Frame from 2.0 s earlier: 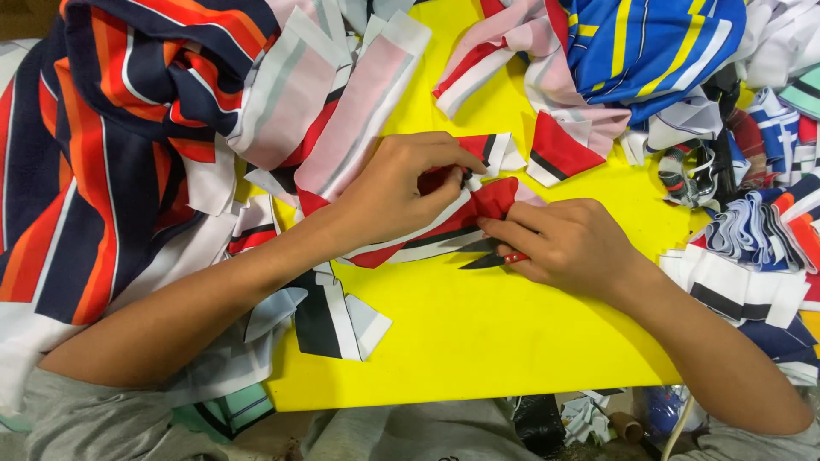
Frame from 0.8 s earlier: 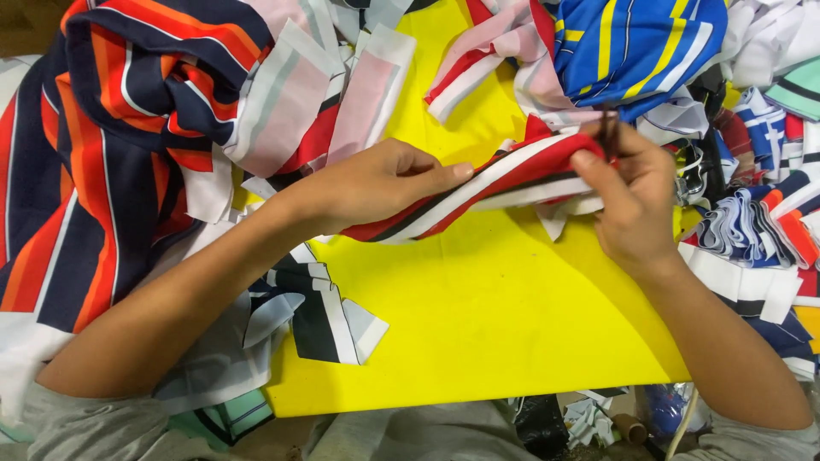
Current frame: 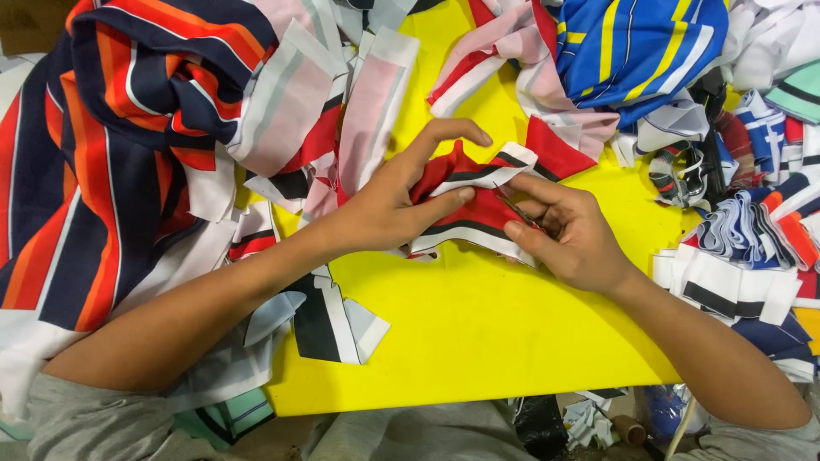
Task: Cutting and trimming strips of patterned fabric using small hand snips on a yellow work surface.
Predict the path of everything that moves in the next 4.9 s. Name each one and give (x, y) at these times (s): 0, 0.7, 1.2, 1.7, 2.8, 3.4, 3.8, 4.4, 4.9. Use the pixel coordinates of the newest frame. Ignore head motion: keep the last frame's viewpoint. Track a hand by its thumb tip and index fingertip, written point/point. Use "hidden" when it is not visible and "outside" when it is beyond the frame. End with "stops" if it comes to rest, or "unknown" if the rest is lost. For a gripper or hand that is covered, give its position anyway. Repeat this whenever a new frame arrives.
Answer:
small red and green hand snips: (525, 215) (528, 199) (530, 211) (548, 203) (538, 222) stops
left hand: (468, 189)/(486, 144) (469, 205)/(490, 167) (463, 195)/(481, 182) (468, 205)/(487, 181) (471, 219)/(496, 195) (469, 224)/(496, 201) (469, 225)/(496, 203) stops
right hand: (506, 226)/(494, 179) (513, 220)/(505, 187) (510, 229)/(504, 216) (533, 212)/(519, 183) (510, 223)/(487, 201) (506, 226)/(483, 206) (506, 226)/(484, 212) (502, 225)/(481, 217) (503, 225)/(480, 218)

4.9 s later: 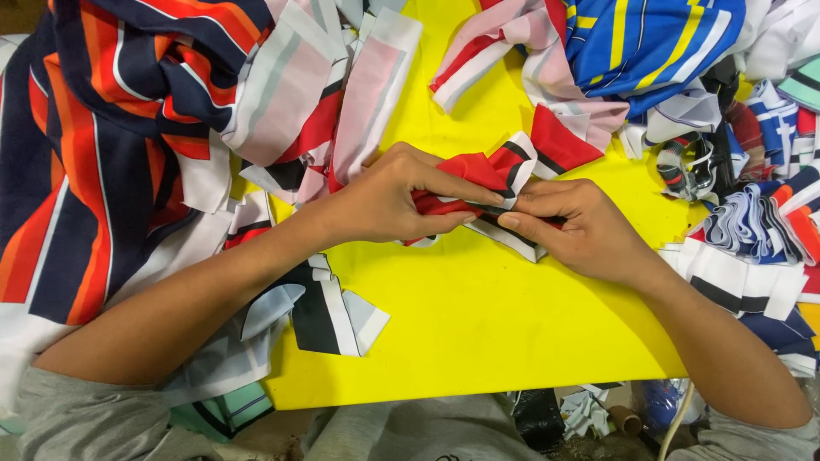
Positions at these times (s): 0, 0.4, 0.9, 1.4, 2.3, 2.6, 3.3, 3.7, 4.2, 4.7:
small red and green hand snips: (541, 219) (539, 218) (536, 218) (532, 202) (566, 215) (550, 214) (534, 250) (533, 236) (524, 220) (535, 213)
red fabric strip with black and white edging: (471, 195) (470, 194) (469, 197) (467, 192) (472, 224) (468, 205) (477, 229) (465, 223) stops
left hand: (468, 222)/(500, 200) (466, 221)/(499, 199) (469, 220)/(501, 198) (457, 190)/(494, 146) (461, 211)/(490, 209) (471, 204)/(491, 165) (465, 228)/(491, 205) (474, 205)/(489, 185) (475, 190)/(499, 178) (475, 214)/(496, 203)
right hand: (507, 218)/(484, 211) (506, 217)/(483, 204) (502, 218)/(480, 210) (515, 205)/(495, 185) (559, 233)/(549, 203) (516, 215)/(513, 183) (529, 258)/(523, 239) (523, 239)/(516, 221) (502, 224)/(498, 194) (507, 221)/(514, 211)

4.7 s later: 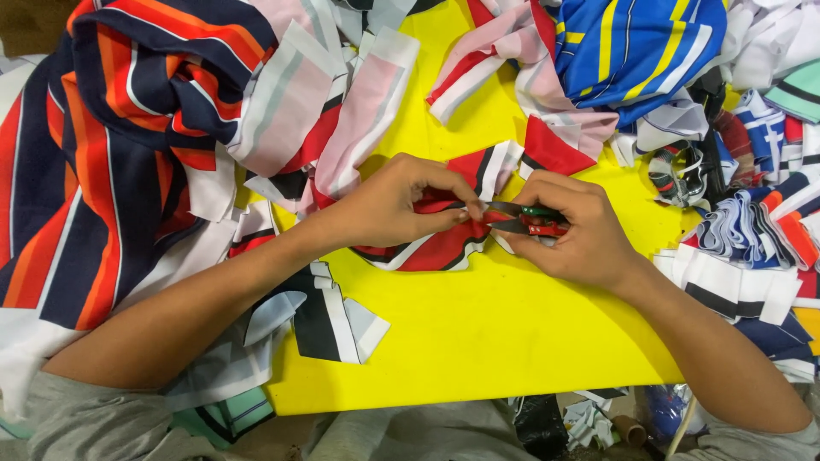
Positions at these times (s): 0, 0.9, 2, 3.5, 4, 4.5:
small red and green hand snips: (528, 219) (524, 228) (531, 237) (540, 215) (546, 198) (502, 225)
red fabric strip with black and white edging: (455, 230) (451, 215) (459, 231) (469, 216) (469, 204) (456, 192)
left hand: (469, 220)/(489, 210) (465, 221)/(491, 198) (454, 217)/(477, 214) (463, 208)/(484, 191) (457, 185)/(486, 169) (449, 179)/(473, 160)
right hand: (501, 227)/(507, 217) (503, 244)/(498, 221) (515, 255)/(506, 241) (523, 234)/(516, 214) (522, 226)/(530, 185) (487, 227)/(477, 227)

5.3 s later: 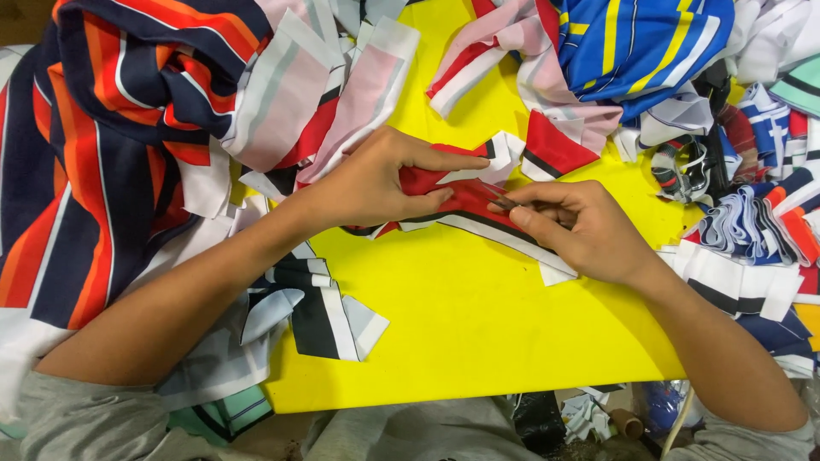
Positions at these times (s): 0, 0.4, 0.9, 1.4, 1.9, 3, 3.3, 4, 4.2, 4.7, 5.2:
small red and green hand snips: (515, 205) (529, 207) (514, 226) (507, 226) (526, 229) stops
red fabric strip with black and white edging: (466, 196) (464, 201) (459, 211) (455, 214) stops
left hand: (453, 201)/(484, 170) (451, 206)/(489, 169) (444, 223)/(488, 193) (439, 226)/(484, 203) stops
right hand: (519, 209)/(501, 208) (518, 212)/(505, 191) (496, 232)/(480, 223) (487, 228)/(471, 227) (487, 229)/(475, 238) (485, 228)/(480, 245) (483, 227)/(482, 247) (481, 226)/(494, 254) (480, 225)/(497, 257) (483, 225)/(505, 257) (479, 225)/(504, 259)

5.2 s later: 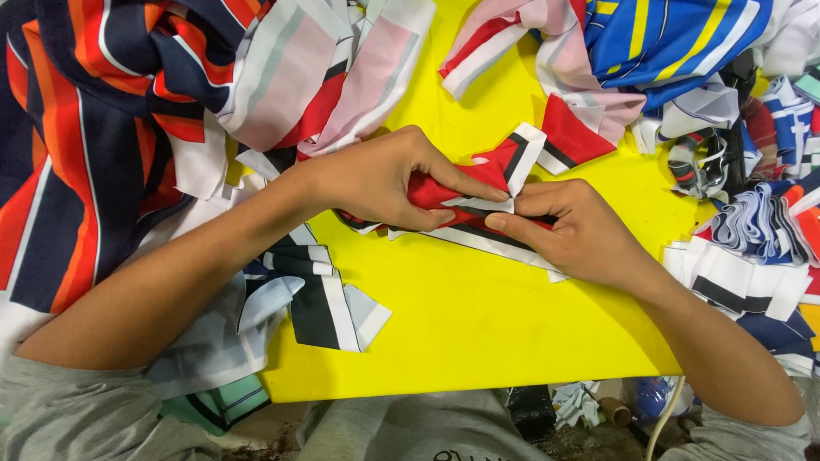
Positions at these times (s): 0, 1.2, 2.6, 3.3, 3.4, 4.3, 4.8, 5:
small red and green hand snips: (536, 220) (536, 223) (616, 149) (575, 177) (569, 189) (570, 163) (578, 183) (577, 199)
red fabric strip with black and white edging: (464, 205) (464, 195) (489, 174) (459, 205) (461, 209) (476, 212) (465, 204) (460, 207)
left hand: (448, 223)/(499, 198) (458, 190)/(503, 149) (370, 205)/(369, 150) (487, 157)/(451, 125) (486, 172)/(452, 141) (490, 192)/(520, 170) (485, 174)/(524, 139) (483, 172)/(522, 151)
right hand: (491, 216)/(516, 253) (508, 242)/(509, 217) (589, 167)/(587, 137) (553, 194)/(549, 169) (552, 202)/(547, 185) (553, 187)/(552, 194) (552, 196)/(555, 172) (545, 215)/(548, 190)

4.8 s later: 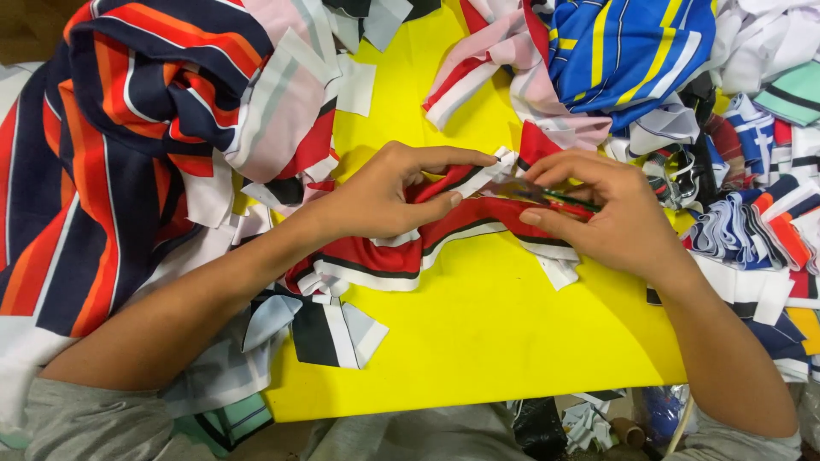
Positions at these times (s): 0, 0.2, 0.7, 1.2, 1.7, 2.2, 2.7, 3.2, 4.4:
small red and green hand snips: (551, 197) (548, 211) (504, 253) (521, 199) (497, 176) (510, 182) (506, 190) stops
red fabric strip with black and white edging: (448, 220) (443, 222) (431, 218) (433, 215) (426, 210) stops
left hand: (463, 192)/(496, 160) (462, 191)/(495, 171) (458, 189)/(482, 166) (450, 164)/(474, 134) (448, 156)/(438, 117) (453, 174)/(450, 140) (447, 169)/(455, 138) (447, 170)/(455, 137) (449, 180)/(461, 148)
right hand: (528, 210)/(530, 188) (519, 227)/(523, 205) (511, 224)/(487, 254) (518, 212)/(492, 192) (504, 181)/(481, 168) (492, 199)/(470, 182) (477, 197)/(452, 174) (472, 200)/(453, 181) (472, 202)/(454, 187)

